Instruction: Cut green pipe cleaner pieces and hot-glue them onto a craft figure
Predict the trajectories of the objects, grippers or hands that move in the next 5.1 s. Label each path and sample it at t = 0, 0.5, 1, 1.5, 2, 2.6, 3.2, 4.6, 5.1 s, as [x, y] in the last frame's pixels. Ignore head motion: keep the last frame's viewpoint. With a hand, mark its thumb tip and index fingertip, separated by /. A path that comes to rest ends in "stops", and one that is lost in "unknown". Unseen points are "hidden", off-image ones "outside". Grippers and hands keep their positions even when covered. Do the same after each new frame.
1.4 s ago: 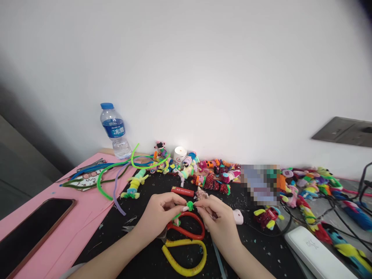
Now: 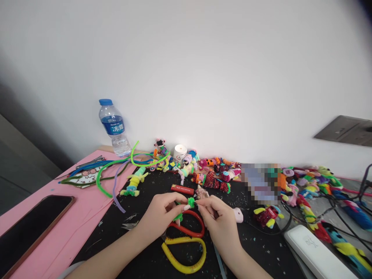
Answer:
green pipe cleaner craft figure: [191, 203] [189, 204] [188, 205] [189, 203] [189, 203] [189, 202] [192, 209] [191, 212] [190, 209]
left hand: [188, 206]/[188, 207] [185, 204]/[189, 214] [186, 206]/[189, 218] [187, 205]/[189, 216] [187, 206]/[189, 216] [187, 206]/[189, 213] [189, 211]/[191, 215] [188, 210]/[187, 223] [188, 207]/[187, 218]
right hand: [201, 204]/[197, 207] [199, 206]/[194, 209] [197, 206]/[193, 211] [199, 207]/[193, 207] [198, 207]/[194, 210] [198, 206]/[195, 207] [199, 212]/[197, 218] [198, 213]/[195, 222] [197, 214]/[194, 217]

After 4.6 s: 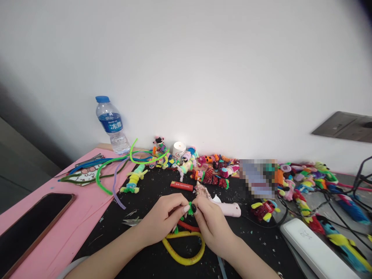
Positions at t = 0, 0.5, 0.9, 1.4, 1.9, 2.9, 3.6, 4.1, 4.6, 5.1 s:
green pipe cleaner craft figure: [190, 208] [189, 204] [189, 201] [189, 200] [184, 192] [179, 187] [186, 198] stops
pale pink hot glue gun: [215, 201] [215, 201] [215, 201] [215, 201] [215, 201] [219, 206] [224, 213] stops
left hand: [187, 206]/[186, 218] [187, 202]/[186, 213] [187, 202]/[185, 212] [188, 201]/[191, 195] [184, 194]/[185, 191] [181, 187]/[182, 183] [187, 196]/[187, 194] [188, 198]/[186, 195] [186, 197]/[186, 194] [186, 195]/[185, 193]
right hand: [196, 209]/[194, 217] [196, 209]/[193, 212] [196, 210]/[193, 208] [198, 208]/[192, 206] [204, 203]/[197, 197] [220, 213]/[215, 207] [214, 219]/[221, 222] stops

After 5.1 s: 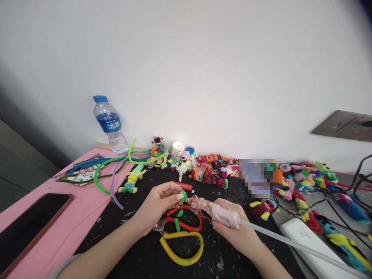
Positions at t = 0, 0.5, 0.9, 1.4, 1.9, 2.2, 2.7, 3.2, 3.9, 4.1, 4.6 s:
green pipe cleaner craft figure: [184, 196] [184, 196] [185, 198] [186, 199] [186, 199] [186, 198] [185, 197] [184, 196] [175, 183] stops
pale pink hot glue gun: [219, 212] [221, 211] [222, 211] [222, 210] [222, 210] [222, 210] [221, 210] [220, 211] [214, 207] [210, 206] [214, 204]
left hand: [183, 194]/[183, 192] [183, 194]/[184, 192] [183, 197]/[184, 195] [183, 197]/[184, 195] [183, 197]/[184, 194] [184, 197]/[184, 194] [183, 196]/[183, 194] [183, 195]/[182, 192] [173, 182]/[173, 178] stops
right hand: [211, 220]/[221, 223] [213, 218]/[223, 222] [213, 217]/[224, 221] [216, 217]/[224, 224] [215, 216]/[222, 224] [215, 216]/[222, 223] [214, 217]/[222, 224] [212, 218]/[225, 225] [223, 212]/[215, 200] [224, 213]/[215, 196] [191, 211]/[185, 195]

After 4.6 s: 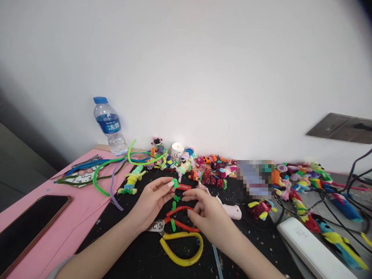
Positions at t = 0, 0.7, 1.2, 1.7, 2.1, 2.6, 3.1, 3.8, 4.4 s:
green pipe cleaner craft figure: [175, 184] [170, 178] [184, 201] [185, 201] [177, 188] [183, 198] [184, 203] [185, 206] [185, 200]
short green pipe cleaner piece: [173, 225] [188, 229] [195, 209] [192, 209] [198, 208] hidden hidden hidden [191, 203]
short green pipe cleaner piece: [174, 205] [183, 225] hidden hidden hidden hidden [213, 219] [211, 222] [212, 219]
left hand: [173, 183]/[173, 180] [168, 178]/[167, 173] [181, 199]/[183, 196] [183, 199]/[184, 195] [174, 187]/[175, 182] [179, 196]/[181, 191] [180, 200]/[181, 195] [183, 203]/[183, 199] [183, 198]/[184, 194]
right hand: [191, 211]/[185, 196] [187, 220]/[184, 215] [198, 204]/[198, 201] [195, 208]/[194, 202] [197, 214]/[192, 204] [206, 217]/[201, 222] [198, 216]/[195, 198] [193, 214]/[189, 205] [198, 209]/[193, 200]

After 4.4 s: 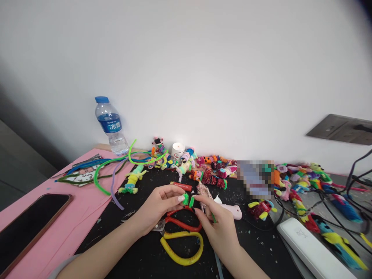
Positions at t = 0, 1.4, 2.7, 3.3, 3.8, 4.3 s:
green pipe cleaner craft figure: [185, 199] [186, 197] [184, 199] [179, 188] [179, 188] [186, 198]
short green pipe cleaner piece: [213, 218] hidden hidden [206, 212] [186, 209] [186, 203]
left hand: [184, 197]/[185, 193] [183, 195]/[183, 192] [184, 197]/[183, 193] [177, 187]/[177, 179] [178, 187]/[178, 179] [184, 196]/[186, 194]
right hand: [199, 208]/[194, 199] [195, 212]/[188, 195] [193, 215]/[183, 203] [200, 213]/[194, 201] [197, 213]/[189, 205] [196, 211]/[187, 203]

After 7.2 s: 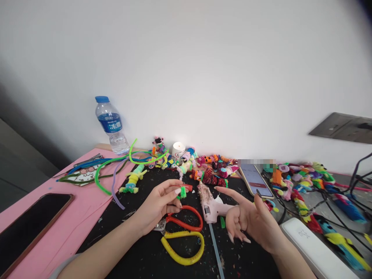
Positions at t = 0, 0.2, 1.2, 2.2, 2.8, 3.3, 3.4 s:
green pipe cleaner craft figure: [183, 192] [182, 192] [183, 192] [188, 200] stops
pale pink hot glue gun: [212, 206] [212, 206] [215, 208] [222, 211] stops
left hand: [181, 189]/[183, 184] [181, 190]/[183, 185] [182, 191]/[183, 186] [186, 197]/[189, 191] stops
right hand: [254, 189]/[217, 189] [252, 190]/[222, 184] [229, 217]/[218, 199] [216, 220]/[218, 223] stops

